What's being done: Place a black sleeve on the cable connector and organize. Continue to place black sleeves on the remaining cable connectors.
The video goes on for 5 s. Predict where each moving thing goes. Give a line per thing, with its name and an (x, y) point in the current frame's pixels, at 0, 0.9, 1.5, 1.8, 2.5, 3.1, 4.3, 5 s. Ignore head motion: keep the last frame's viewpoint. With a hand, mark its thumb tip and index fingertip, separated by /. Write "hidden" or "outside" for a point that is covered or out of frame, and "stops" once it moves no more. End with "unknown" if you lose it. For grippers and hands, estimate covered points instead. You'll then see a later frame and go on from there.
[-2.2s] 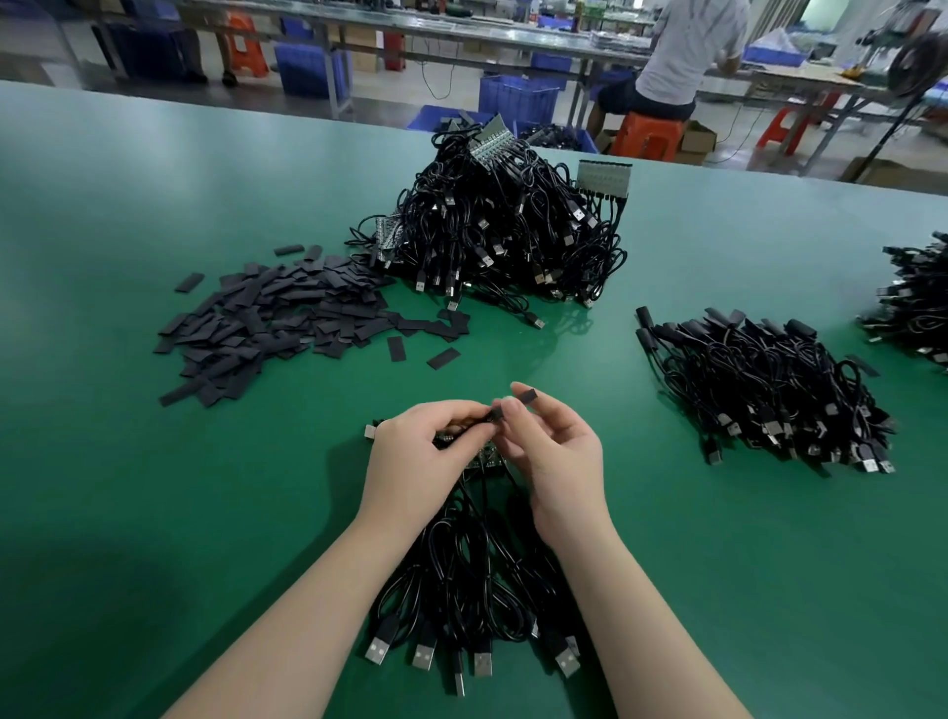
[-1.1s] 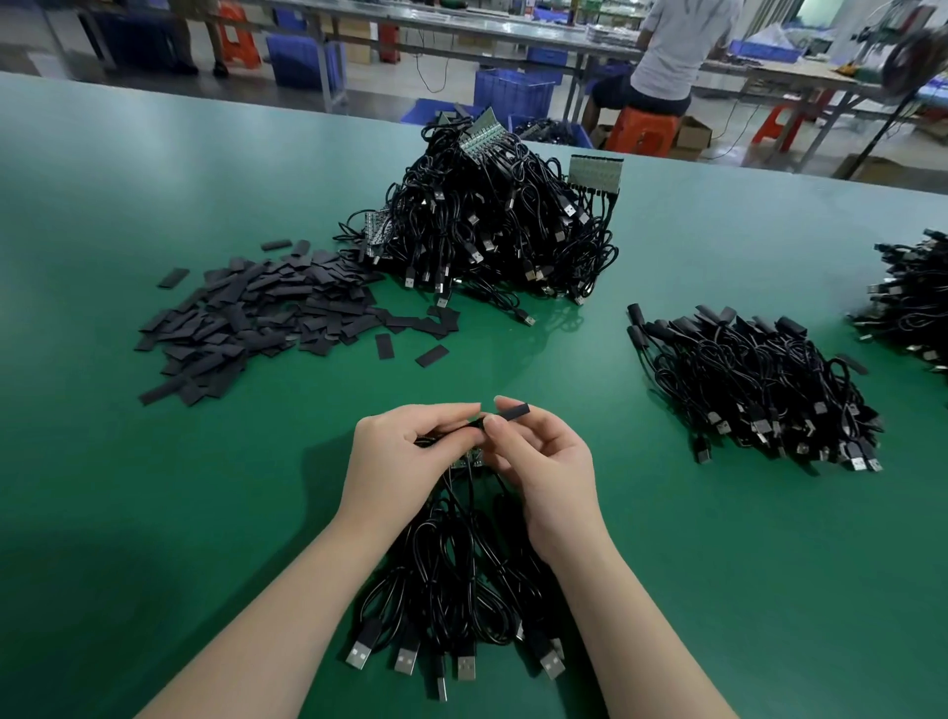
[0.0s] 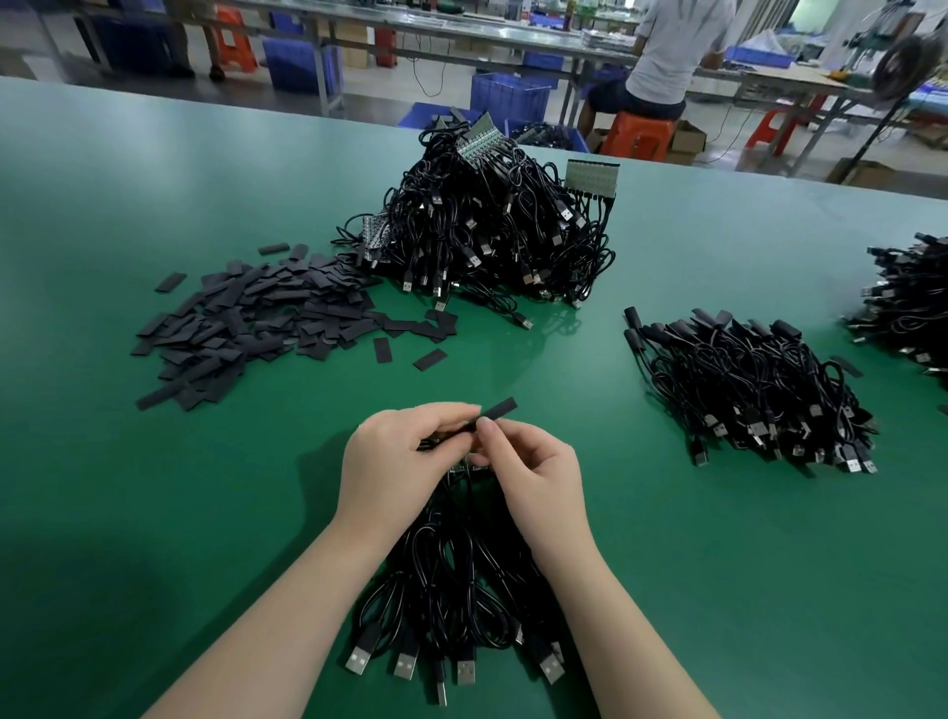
coiled black USB cable: (431, 440) (629, 360) hidden hidden hidden hidden hidden hidden
flat black sleeve: (496, 412) (647, 264) hidden hidden hidden hidden hidden hidden
coiled black USB cable: hidden hidden hidden hidden hidden hidden (403, 426) (348, 487)
left hand: (473, 433)/(481, 395) (459, 413)/(468, 385) (440, 411)/(454, 384) (436, 430)/(463, 401) (475, 437)/(450, 373) (478, 435)/(441, 389) (411, 383)/(397, 340) (467, 443)/(482, 417)
right hand: (477, 424)/(466, 422) (633, 299)/(622, 304) (593, 373)/(606, 346) (455, 446)/(466, 425) (475, 423)/(477, 418) (482, 423)/(491, 432) (514, 369)/(517, 368) (435, 329)/(434, 311)

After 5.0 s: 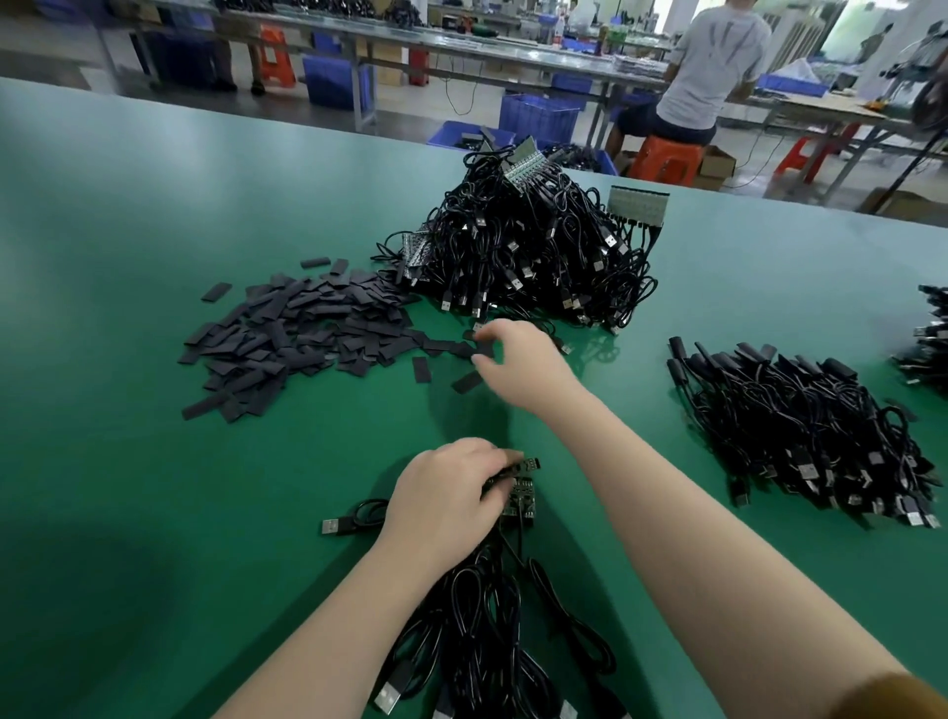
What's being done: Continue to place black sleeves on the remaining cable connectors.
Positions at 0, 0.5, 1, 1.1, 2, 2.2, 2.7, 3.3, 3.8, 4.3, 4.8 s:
coiled black USB cable: (388, 510) (385, 509) (388, 506) (389, 506) (397, 508) (398, 508) (397, 505) (395, 505) (399, 505) (456, 487) (456, 487)
flat black sleeve: (481, 350) (480, 377) (554, 429) (553, 440) (548, 448) (549, 451) (577, 444) (568, 447) (562, 448) stops
left hand: (510, 472)/(525, 445) (507, 472)/(520, 449) (496, 438)/(492, 414) (489, 448)/(513, 439) (526, 464)/(536, 438) (529, 463)/(538, 441) (512, 467)/(540, 461) (525, 466)/(533, 440) (529, 469)/(540, 441) (541, 474)/(540, 447) (529, 467)/(535, 453)
right hand: (478, 352)/(476, 333) (492, 382)/(477, 362) (550, 433)/(560, 410) (550, 442)/(561, 425) (533, 461)/(543, 432) (535, 464)/(544, 445) (562, 443)/(569, 445) (555, 450)/(566, 451) (546, 459)/(555, 444) (539, 453)/(548, 444) (535, 457)/(549, 444)

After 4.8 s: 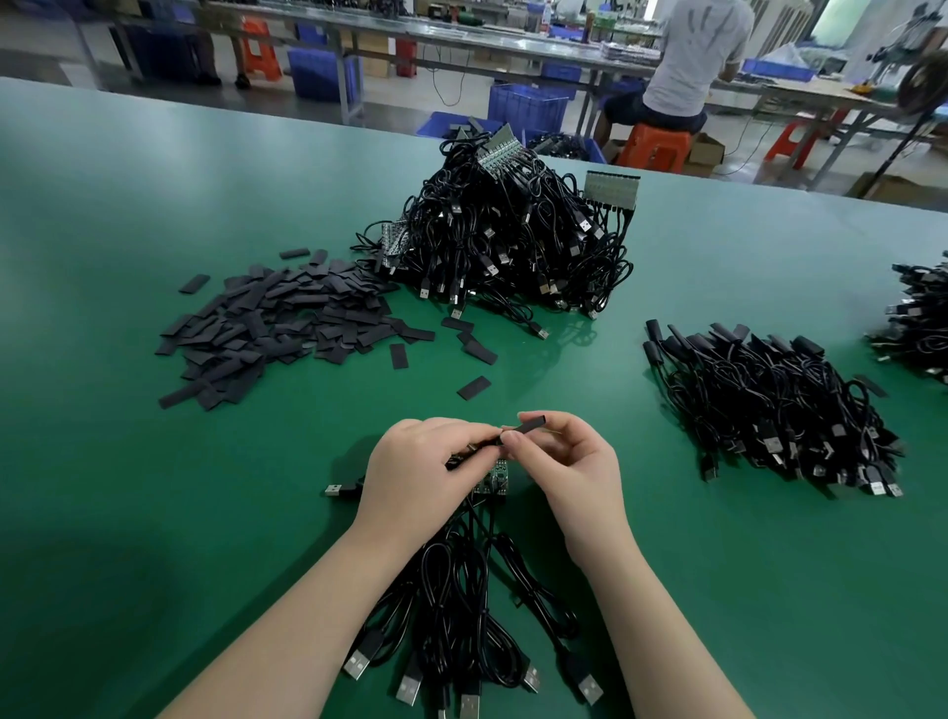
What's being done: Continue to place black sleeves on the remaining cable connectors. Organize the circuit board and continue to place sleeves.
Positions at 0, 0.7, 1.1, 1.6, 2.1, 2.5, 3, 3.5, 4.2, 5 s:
circuit board strip with attached black USB cables: (456, 587) (456, 587) (456, 587) (456, 587) (456, 587) (456, 587) (456, 587) (456, 587) (456, 587) (458, 563)
coiled black USB cable: (427, 467) (426, 463) (432, 470) (425, 465) (431, 461) (440, 460) (448, 449) (686, 381) hidden hidden
flat black sleeve: (526, 427) (519, 429) (525, 421) (511, 425) (514, 418) (518, 421) (540, 424) (744, 260) hidden hidden
left hand: (497, 445)/(503, 432) (492, 445)/(495, 423) (496, 447)/(507, 427) (485, 446)/(492, 428) (483, 439)/(495, 424) (495, 447)/(495, 403) (477, 446)/(490, 421) (472, 420)/(477, 385) (451, 419)/(468, 393) (492, 448)/(472, 384)
right hand: (503, 436)/(516, 422) (493, 438)/(507, 428) (505, 432)/(528, 387) (506, 429)/(518, 390) (494, 436)/(522, 384) (501, 434)/(498, 429) (483, 446)/(482, 443) (707, 315)/(702, 319) (610, 369)/(628, 353) (497, 442)/(501, 431)

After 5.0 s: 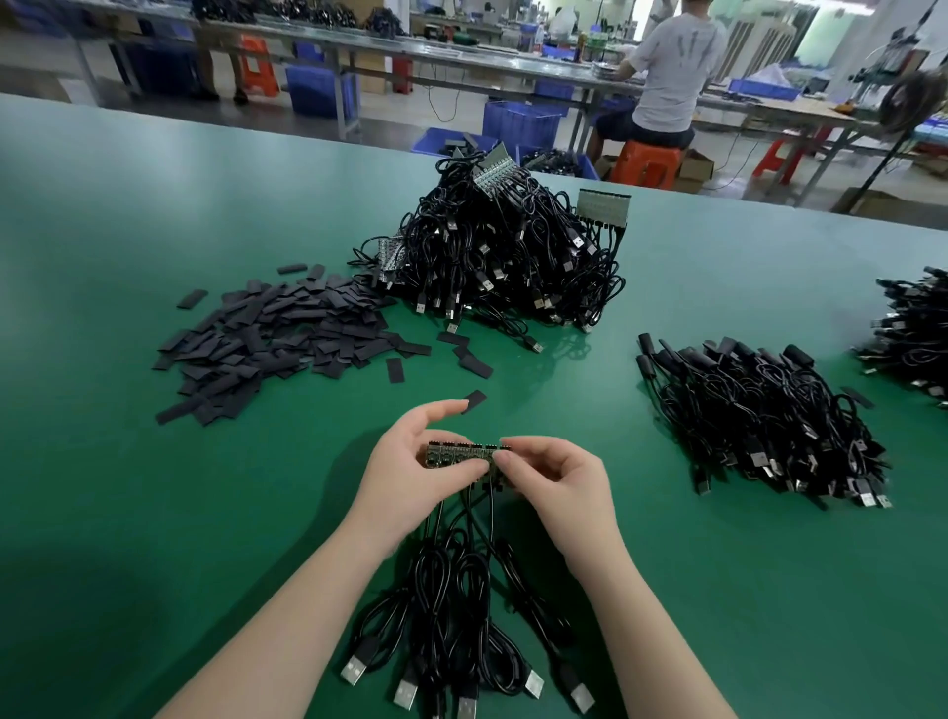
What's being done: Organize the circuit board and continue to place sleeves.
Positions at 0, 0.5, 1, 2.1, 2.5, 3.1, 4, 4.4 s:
circuit board strip with attached black USB cables: (455, 578) (455, 576) (454, 580) (419, 546) (456, 574) (453, 584) stops
coiled black USB cable: hidden hidden hidden (569, 453) (568, 409) (385, 455) (349, 453) (349, 452)
left hand: (488, 462)/(468, 398) (492, 465)/(457, 421) (492, 466)/(455, 434) (428, 409)/(428, 374) (515, 456)/(460, 373) (489, 463)/(495, 413) (462, 453)/(472, 430) (464, 450)/(474, 427)
right hand: (493, 456)/(498, 445) (496, 454)/(505, 463) (497, 455)/(504, 463) (692, 428)/(694, 432) (624, 343)/(635, 343) (500, 434)/(508, 429) (475, 362)/(465, 342) (468, 370)/(474, 364)

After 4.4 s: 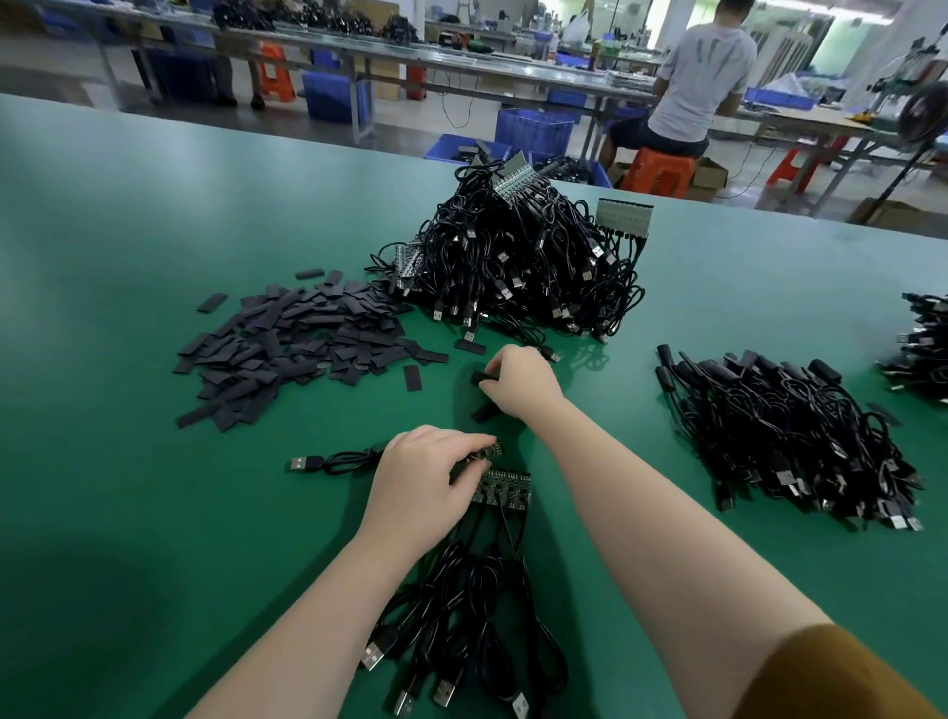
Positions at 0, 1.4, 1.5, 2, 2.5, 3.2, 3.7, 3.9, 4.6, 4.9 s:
coiled black USB cable: (367, 461) (382, 466) (381, 466) (381, 467) (386, 468) stops
flat black sleeve: (483, 378) (529, 458) (527, 458) (523, 449) (555, 449) (547, 451) (546, 453) (546, 451) (543, 457) (534, 459)
left hand: (483, 461)/(493, 437) (518, 476)/(518, 446) (512, 476)/(515, 445) (507, 465)/(513, 438) (506, 471)/(524, 465) (509, 471)/(504, 424) (508, 474)/(501, 428) (508, 471)/(502, 425) (506, 475)/(505, 433) (511, 477)/(510, 436)
right hand: (486, 379)/(491, 372) (528, 452)/(537, 439) (529, 451)/(539, 439) (516, 468)/(521, 431) (542, 450)/(546, 448) (537, 456)/(547, 448) (536, 459)/(542, 451) (536, 458)/(539, 444) (537, 464)/(535, 446) (523, 466)/(528, 453)

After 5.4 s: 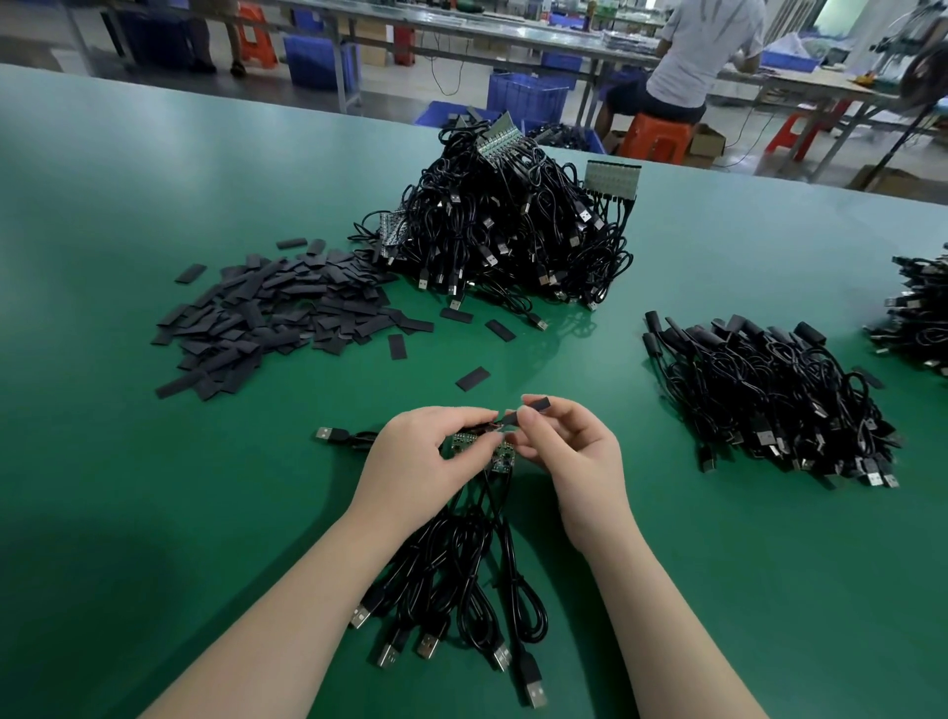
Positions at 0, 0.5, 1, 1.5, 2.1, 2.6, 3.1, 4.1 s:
coiled black USB cable: (373, 440) (373, 442) (374, 443) (375, 445) (400, 451) (408, 452) (408, 450) (399, 449)
flat black sleeve: (527, 411) (522, 411) (525, 415) (536, 403) (526, 407) (527, 402) (521, 409) (502, 402)
left hand: (500, 435)/(499, 409) (494, 442)/(500, 417) (482, 430)/(492, 413) (485, 427)/(493, 408) (489, 430)/(499, 412) (490, 427)/(500, 410) (489, 428)/(500, 407) (471, 421)/(482, 399)
right hand: (517, 415)/(519, 404) (501, 427)/(503, 418) (501, 421)/(502, 421) (512, 414)/(512, 408) (503, 418)/(499, 418) (503, 417)/(501, 414) (497, 418)/(498, 435) (486, 426)/(518, 363)

